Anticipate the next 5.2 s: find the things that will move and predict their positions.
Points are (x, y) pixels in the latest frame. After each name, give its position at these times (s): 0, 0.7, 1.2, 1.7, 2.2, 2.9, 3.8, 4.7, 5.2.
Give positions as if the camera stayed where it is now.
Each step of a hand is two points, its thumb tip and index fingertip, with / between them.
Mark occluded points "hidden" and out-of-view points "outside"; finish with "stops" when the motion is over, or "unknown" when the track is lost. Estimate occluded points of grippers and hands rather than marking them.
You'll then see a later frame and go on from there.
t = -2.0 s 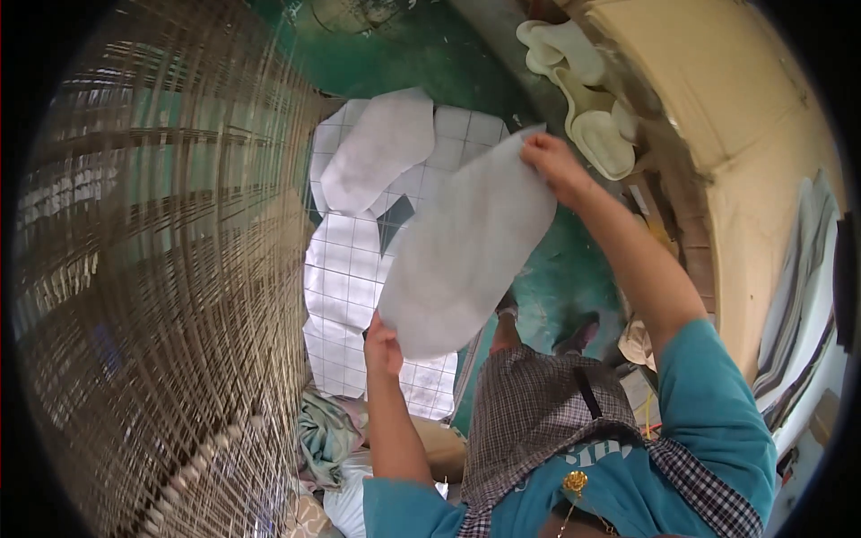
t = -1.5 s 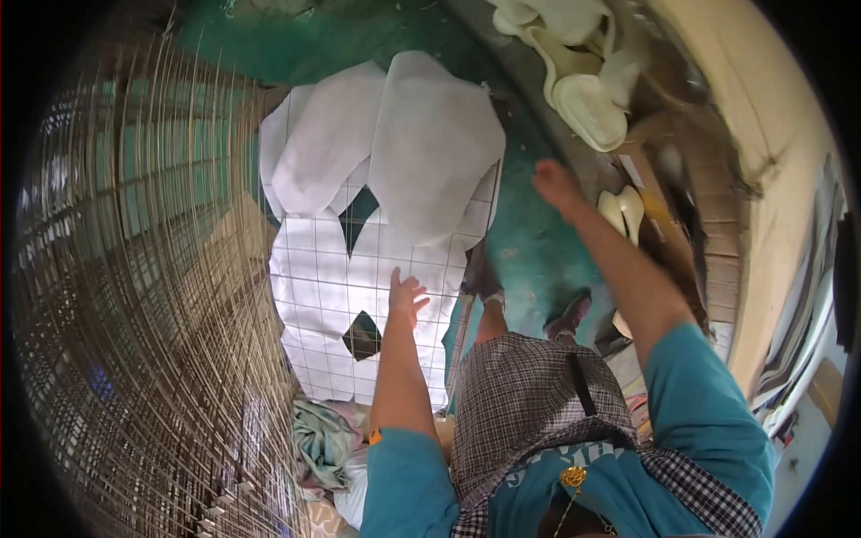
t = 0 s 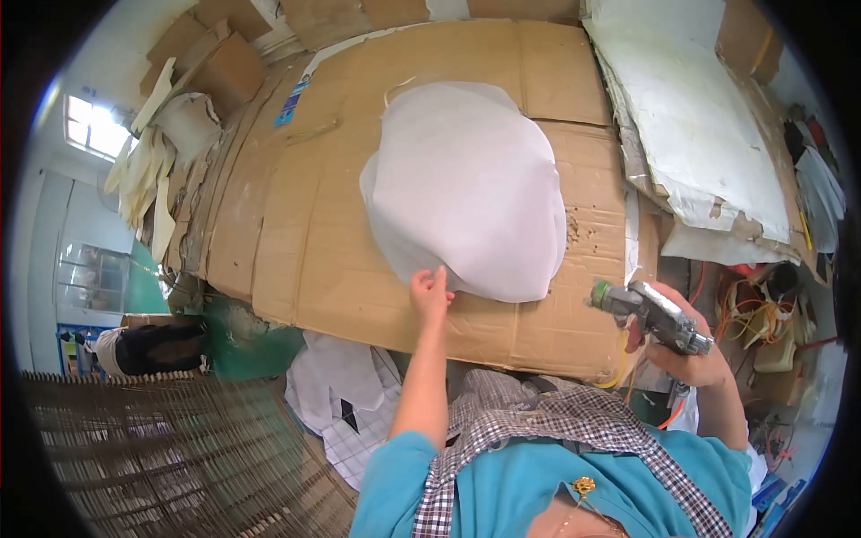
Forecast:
white fabric piece: (468, 188) (474, 202) (474, 202) (474, 202) (479, 205) (476, 212) (266, 423) (325, 447) (312, 452)
metal spray gun: (652, 316) (700, 320) (710, 349) (711, 408) (715, 394) (723, 375) (709, 420) (688, 458) (697, 461)
left hand: (443, 269)/(431, 273) (407, 326)/(402, 323) (426, 323)/(423, 319) (449, 304)/(447, 301) (478, 276)/(473, 290) (511, 284)/(508, 282) (221, 428)/(211, 390) (245, 447)/(222, 431) (231, 474)/(231, 435)
right hand: (648, 350)/(642, 286) (683, 353)/(689, 312) (690, 378)/(703, 323) (696, 424)/(706, 375) (704, 411)/(716, 354) (705, 403)/(717, 347) (691, 436)/(698, 406) (674, 470)/(696, 412) (683, 469)/(704, 420)

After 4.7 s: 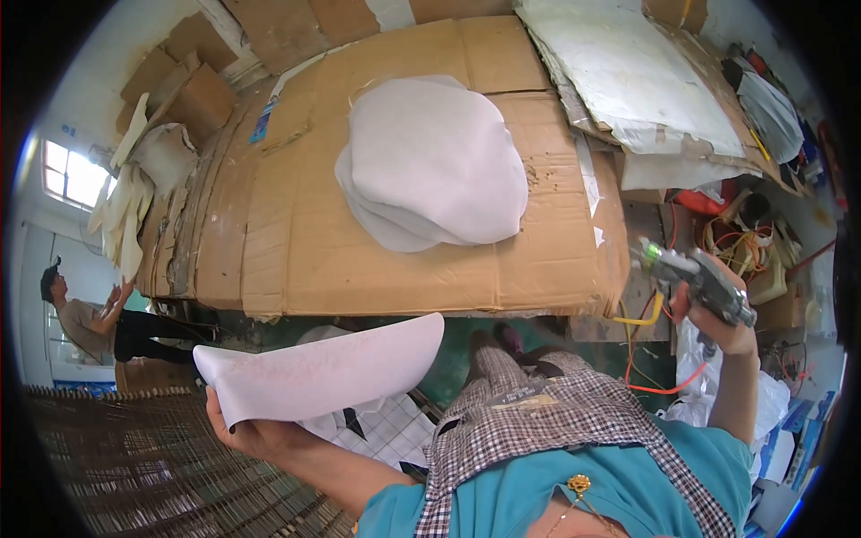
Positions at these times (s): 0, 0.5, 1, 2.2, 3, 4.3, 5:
white fabric piece: (320, 373) (306, 382) (316, 380) (349, 434) (457, 493) (426, 521) (426, 521)
metal spray gun: (700, 280) (712, 286) (721, 308) (540, 182) stops
left hand: (234, 388)/(211, 380) (218, 420)/(220, 383) (223, 399)/(235, 362) (284, 481)/(285, 452) outside (461, 286)/(456, 278) (483, 232)/(473, 228)
right hand: (695, 315)/(688, 252) (704, 316)/(702, 266) (711, 346)/(715, 289) (482, 291)/(478, 277) (410, 471)/(400, 463) (455, 207)/(461, 205) (439, 193)/(446, 188)

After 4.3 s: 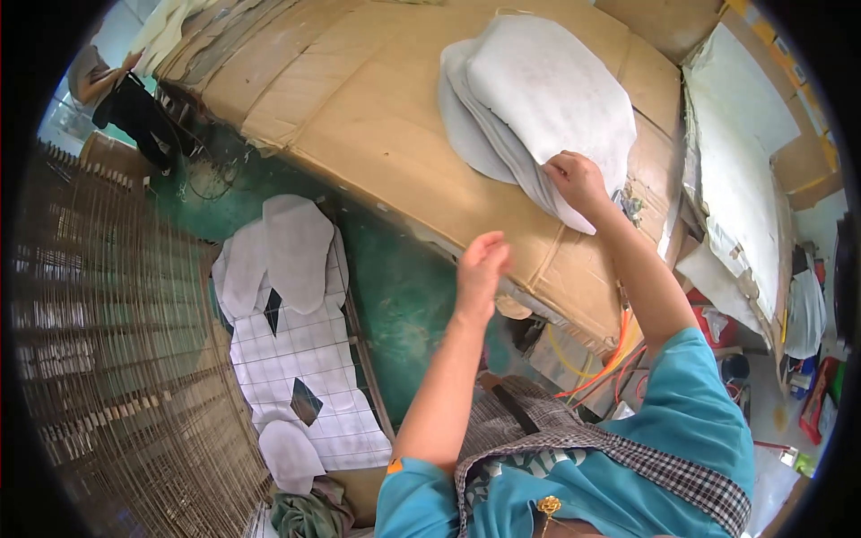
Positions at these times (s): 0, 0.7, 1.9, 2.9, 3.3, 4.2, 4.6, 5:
white fabric piece: (552, 108) (554, 107) (521, 146) (341, 448) (337, 440) (336, 428) stops
left hand: (503, 248)/(499, 236) (550, 213)/(540, 202) (469, 244)/(467, 224) (356, 499)/(354, 499) (390, 448)/(391, 443) (413, 428)/(414, 425) (409, 447)/(407, 445) (424, 306)/(417, 296)
right hand: (547, 169)/(553, 172) (536, 146)/(544, 147) (597, 94)/(602, 99) (348, 394)/(350, 394) (313, 411)/(314, 410) (325, 382)/(330, 382) (535, 275)/(533, 257) (618, 251)/(633, 221)

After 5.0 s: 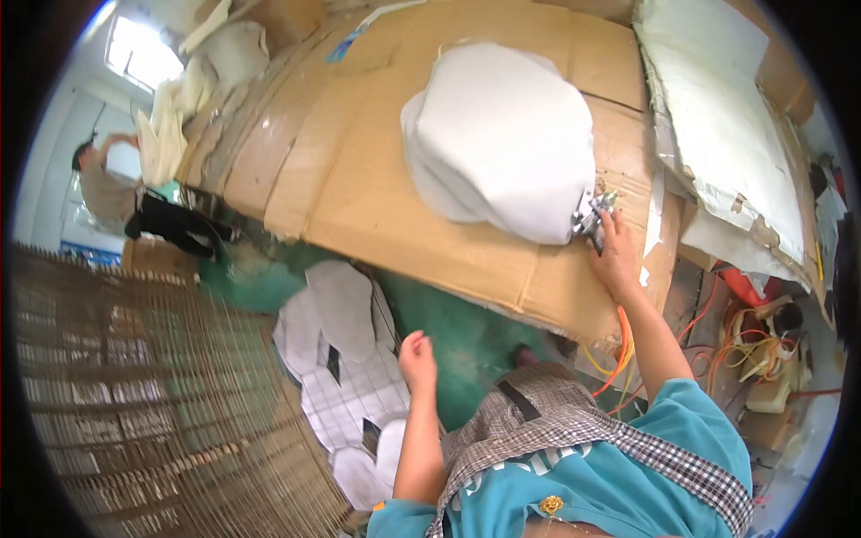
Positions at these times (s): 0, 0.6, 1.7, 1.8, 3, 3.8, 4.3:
metal spray gun: (592, 218) (724, 246) (792, 336) (791, 344) (802, 336) (804, 327) (796, 360)
left hand: (429, 341)/(423, 334) (508, 219)/(504, 190) (438, 368)/(443, 367) (438, 368)/(443, 367) (489, 220)/(478, 213) (507, 215)/(506, 233) (525, 215)/(521, 215)
right hand: (596, 250)/(600, 215) (685, 299)/(683, 247) (738, 347)/(751, 289) (737, 352)/(751, 293) (747, 353)/(756, 294) (757, 342)/(759, 301) (750, 371)/(755, 322)

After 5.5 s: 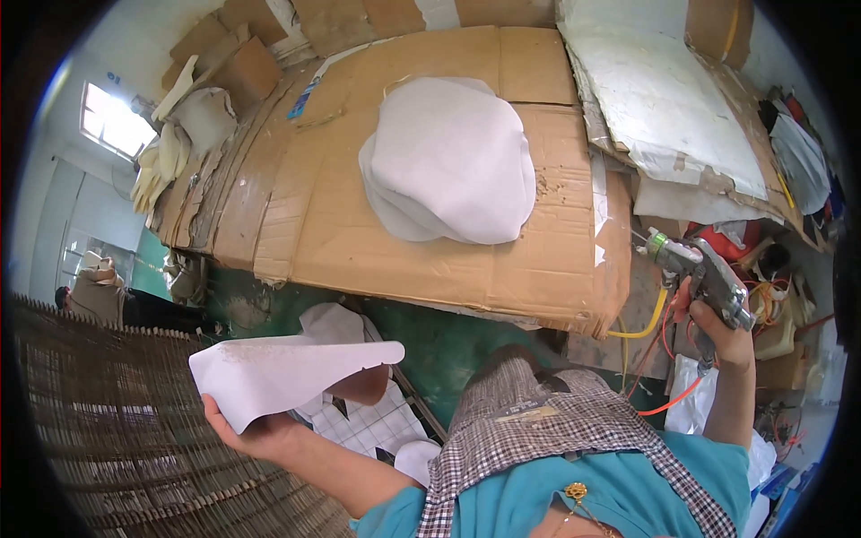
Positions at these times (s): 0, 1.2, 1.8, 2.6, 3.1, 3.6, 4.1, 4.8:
white fabric piece: (289, 374) (306, 364) (310, 342) (308, 349) (316, 355) (366, 423) (362, 449) (339, 442)
metal spray gun: (702, 273) (700, 262) (720, 309) (713, 274) (582, 192) (564, 198) stops
left hand: (208, 403)/(211, 369) (222, 385)/(228, 357) (220, 371)/(228, 343) (225, 367)/(233, 342) (229, 379)/(234, 356) (296, 486)/(296, 471) (340, 503)/(342, 499) (383, 461)/(385, 461)
right hand: (698, 302)/(693, 281) (685, 292)/(681, 267) (708, 342)/(710, 286) (701, 309)/(704, 265) (560, 216)/(562, 184) (395, 358)/(390, 359) (322, 411)/(320, 405) (368, 355)/(365, 349)

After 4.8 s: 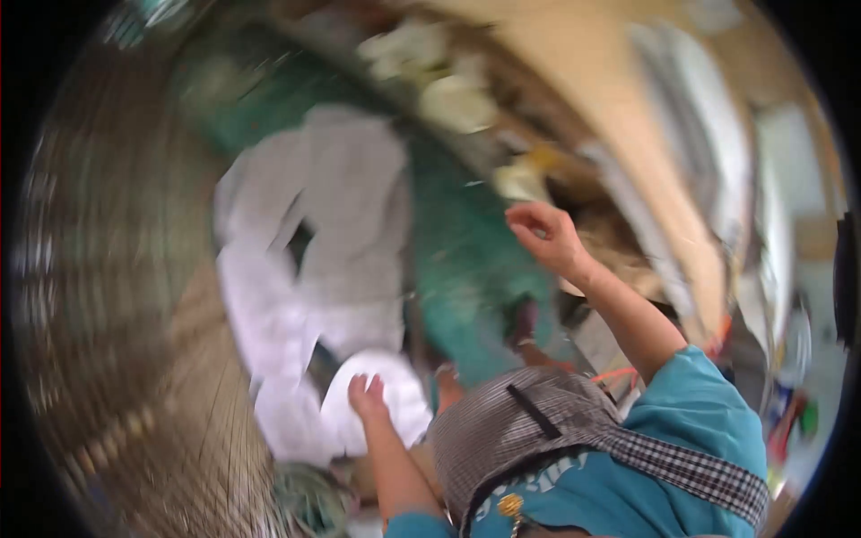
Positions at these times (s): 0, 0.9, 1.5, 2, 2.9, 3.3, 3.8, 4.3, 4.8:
white fabric piece: (706, 121) (715, 131) (664, 184) (498, 289) (366, 292) (366, 292) (366, 292) hidden hidden
wire grid rack shelf: hidden hidden hidden hidden hidden (256, 394) (289, 369) (359, 314) (359, 314)
left hand: (361, 377)/(354, 374) (722, 221)/(714, 215) (664, 243)/(652, 227) (459, 399)/(448, 382) (354, 386)/(346, 384) (215, 446)/(176, 453) (390, 429)/(356, 425) (486, 417)/(475, 405) (488, 411)/(478, 400)
right hand: (520, 228)/(516, 215) (716, 157)/(717, 160) (720, 134)/(723, 134) (578, 212)/(566, 209) (491, 290)/(490, 289) (542, 347)/(541, 347) (535, 355)/(534, 355) (530, 358)/(529, 354) (529, 359)/(529, 357)

